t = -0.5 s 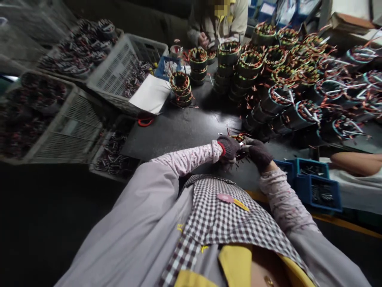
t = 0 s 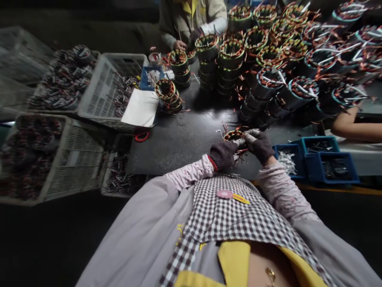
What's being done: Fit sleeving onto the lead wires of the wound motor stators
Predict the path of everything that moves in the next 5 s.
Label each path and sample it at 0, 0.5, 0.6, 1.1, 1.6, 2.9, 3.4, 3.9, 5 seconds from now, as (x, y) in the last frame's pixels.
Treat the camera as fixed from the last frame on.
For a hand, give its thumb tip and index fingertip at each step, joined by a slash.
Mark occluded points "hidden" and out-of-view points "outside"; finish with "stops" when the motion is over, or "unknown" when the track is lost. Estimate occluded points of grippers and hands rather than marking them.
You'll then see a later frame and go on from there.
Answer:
wound motor stator: (235, 140) (238, 139) (238, 139) (235, 140) (244, 143) (232, 140) (192, 137) stops
wound motor stator: hidden hidden hidden hidden hidden (236, 150) (230, 145) (231, 143) (235, 145)
left hand: (238, 156)/(247, 146) (239, 154)/(239, 148) (240, 155)/(239, 151) (231, 153)/(228, 154) (240, 142)/(237, 148) (233, 150)/(232, 142) (199, 140)/(196, 134) (235, 159)/(231, 151) (233, 137)/(223, 145)
right hand: (241, 134)/(243, 137) (256, 128)/(254, 136) (253, 130)/(251, 134) (234, 140)/(232, 139) (241, 143)/(236, 142) (259, 130)/(253, 129) (234, 146)/(233, 143) (234, 142)/(232, 142) (234, 141)/(231, 141)

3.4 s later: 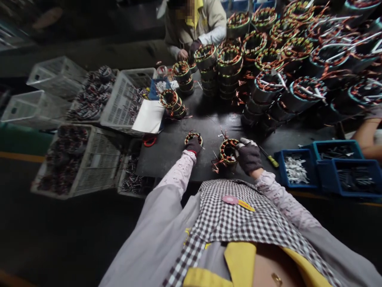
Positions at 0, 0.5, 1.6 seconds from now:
left hand: (201, 145)/(199, 139) (236, 164)/(233, 156) (230, 142)/(221, 150)

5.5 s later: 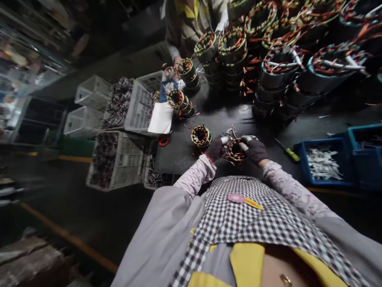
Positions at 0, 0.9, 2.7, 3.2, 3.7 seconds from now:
wound motor stator: (236, 149) (240, 149) (229, 140) (193, 134) (193, 134)
right hand: (241, 146)/(240, 140) (259, 147)/(262, 147) (271, 143)/(264, 145) (247, 155)/(246, 154) (238, 150)/(241, 149)

